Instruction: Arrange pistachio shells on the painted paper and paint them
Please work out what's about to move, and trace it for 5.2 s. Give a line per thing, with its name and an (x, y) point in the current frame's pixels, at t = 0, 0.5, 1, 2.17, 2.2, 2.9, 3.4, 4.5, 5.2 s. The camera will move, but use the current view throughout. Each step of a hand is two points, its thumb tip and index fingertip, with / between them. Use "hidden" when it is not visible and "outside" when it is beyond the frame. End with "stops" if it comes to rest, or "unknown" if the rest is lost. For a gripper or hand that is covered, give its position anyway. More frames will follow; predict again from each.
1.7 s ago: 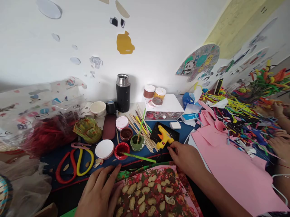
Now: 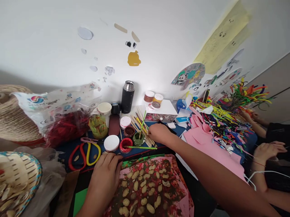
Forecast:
wooden craft stick: hidden hidden hidden (153, 133) (153, 134) (145, 187) (134, 181) (100, 157) (102, 164)
painted pink paper with shells: (150, 188) (150, 188) (150, 188) (150, 188) (150, 188) (150, 188) (150, 188) (137, 189) (138, 194)
left hand: (119, 161)/(122, 159) (118, 162)/(123, 158) (119, 162)/(122, 158) (119, 163)/(122, 158) (119, 163)/(122, 158) (141, 191)/(143, 204) (127, 181)/(124, 183) (92, 167)/(91, 173) (100, 173)/(96, 172)

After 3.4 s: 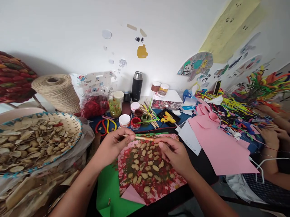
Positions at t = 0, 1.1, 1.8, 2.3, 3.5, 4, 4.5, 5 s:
green paintbrush with red tip: (147, 122) (147, 122) (147, 122) (147, 122) (126, 94) (117, 96) (122, 93) (122, 94)
wooden craft stick: (140, 138) (117, 120) (118, 127) (119, 126) (114, 120) (119, 122) (120, 122) (120, 123)
painted pink paper with shells: (149, 169) (145, 161) (145, 161) (146, 159) stops
left hand: (135, 136)/(133, 140) (112, 125)/(111, 130) (118, 130)/(114, 133) (116, 130)/(113, 133) (109, 127)/(111, 135) (111, 126)/(115, 137) (112, 127)/(116, 138) (113, 128)/(116, 139)
right hand: (158, 142)/(153, 142) (176, 145)/(170, 145) (180, 152)/(174, 152) (153, 128)/(152, 123) (123, 83)/(124, 95) (102, 97)/(112, 105) (113, 85)/(116, 96) (115, 84)/(116, 95)

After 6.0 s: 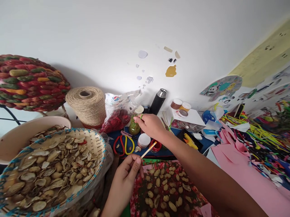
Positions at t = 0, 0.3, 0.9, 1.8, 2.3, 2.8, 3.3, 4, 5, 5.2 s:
green paintbrush with red tip: (142, 116) (149, 114) (151, 116) (175, 131) (171, 144) (172, 144) (177, 147) (197, 157) (202, 171) (196, 171)
wooden craft stick: (148, 151) (149, 151) (149, 151) (144, 146) (139, 145) (141, 145) (151, 151) (156, 178) (154, 177) (151, 177)
left hand: (143, 156)/(142, 168) (144, 157)/(143, 169) (144, 157)/(143, 169) (138, 154)/(136, 163) (136, 153)/(134, 160) (138, 156)/(136, 160) (144, 161)/(140, 165) (151, 166)/(146, 170) (158, 174)/(152, 178) (157, 174)/(152, 179)
right hand: (134, 117)/(139, 125) (146, 107)/(143, 116) (155, 105)/(150, 114) (182, 120)/(175, 129) (167, 139)/(165, 148) (169, 140)/(166, 150) (174, 143)/(169, 152) (209, 148)/(192, 154) (201, 166)/(190, 176) (196, 165)/(183, 172)

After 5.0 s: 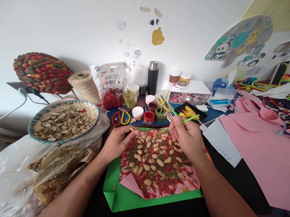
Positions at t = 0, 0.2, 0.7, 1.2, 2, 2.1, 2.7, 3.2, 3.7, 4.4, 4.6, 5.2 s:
green paintbrush with red tip: (179, 123) (174, 125) (173, 126) (165, 129) (167, 129) (170, 126) (170, 128) (161, 131) (164, 130) (164, 131) (166, 132) (160, 135)
wooden craft stick: (137, 135) (132, 133) (138, 133) (137, 133) (137, 133) (137, 133) (133, 130) (134, 130) (134, 130) (134, 130) (134, 130) (131, 129)
left hand: (139, 131)/(138, 137) (136, 129)/(136, 136) (139, 131)/(140, 136) (139, 130)/(140, 134) (139, 130)/(139, 134) (139, 130)/(139, 135) (133, 126)/(134, 132) (135, 127)/(135, 132) (135, 127)/(135, 132) (136, 128)/(135, 134) (135, 127)/(135, 133) (133, 125)/(132, 132)
right hand: (174, 116)/(170, 131) (172, 117)/(165, 130) (169, 118)/(164, 132) (162, 122)/(161, 134) (161, 122)/(160, 133) (164, 120)/(162, 132) (165, 122)/(161, 133) (157, 126)/(154, 136) (158, 125)/(156, 136) (158, 126)/(156, 137) (160, 125)/(157, 137) (155, 131)/(153, 140)

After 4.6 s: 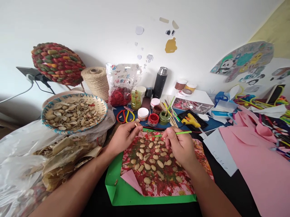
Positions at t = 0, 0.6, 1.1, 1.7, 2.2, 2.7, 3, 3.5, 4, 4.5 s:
green paintbrush with red tip: (172, 134) (165, 137) (165, 137) (166, 138) (181, 131) (179, 131) (179, 131) (180, 131) (179, 132) (182, 133)
wooden craft stick: (140, 129) (138, 128) (138, 133) (138, 132) (135, 126) (150, 133) (150, 134) (150, 133) (150, 135) (144, 135)
left hand: (142, 127)/(141, 133) (141, 124)/(138, 131) (141, 127)/(137, 136) (141, 126)/(136, 135) (139, 123)/(136, 132) (152, 134)/(151, 138) (152, 134)/(151, 139) (151, 134)/(151, 138) (151, 133)/(150, 138) (148, 130)/(143, 138)
right hand: (168, 128)/(162, 139) (162, 132)/(157, 141) (162, 132)/(159, 143) (162, 132)/(158, 145) (180, 124)/(173, 137) (177, 124)/(174, 137) (177, 123)/(173, 137) (178, 122)/(174, 136) (177, 124)/(174, 138) (180, 126)/(175, 140)

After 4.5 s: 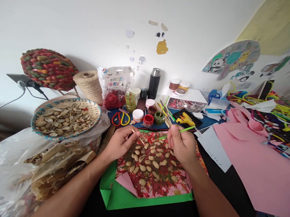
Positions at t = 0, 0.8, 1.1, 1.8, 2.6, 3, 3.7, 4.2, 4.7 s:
green paintbrush with red tip: (175, 133) (167, 135) (168, 133) (167, 134) (168, 134) (168, 133) (168, 134) (163, 138) (165, 136)
left hand: (141, 132)/(138, 140) (143, 134)/(139, 141) (136, 128)/(136, 136) (143, 131)/(144, 135) stops
right hand: (172, 126)/(168, 140) (165, 127)/(163, 142) (165, 126)/(162, 139) (162, 128)/(159, 140) (164, 126)/(162, 139) (166, 126)/(163, 138) (165, 127)/(164, 139) (159, 132)/(157, 144) (162, 129)/(160, 142)

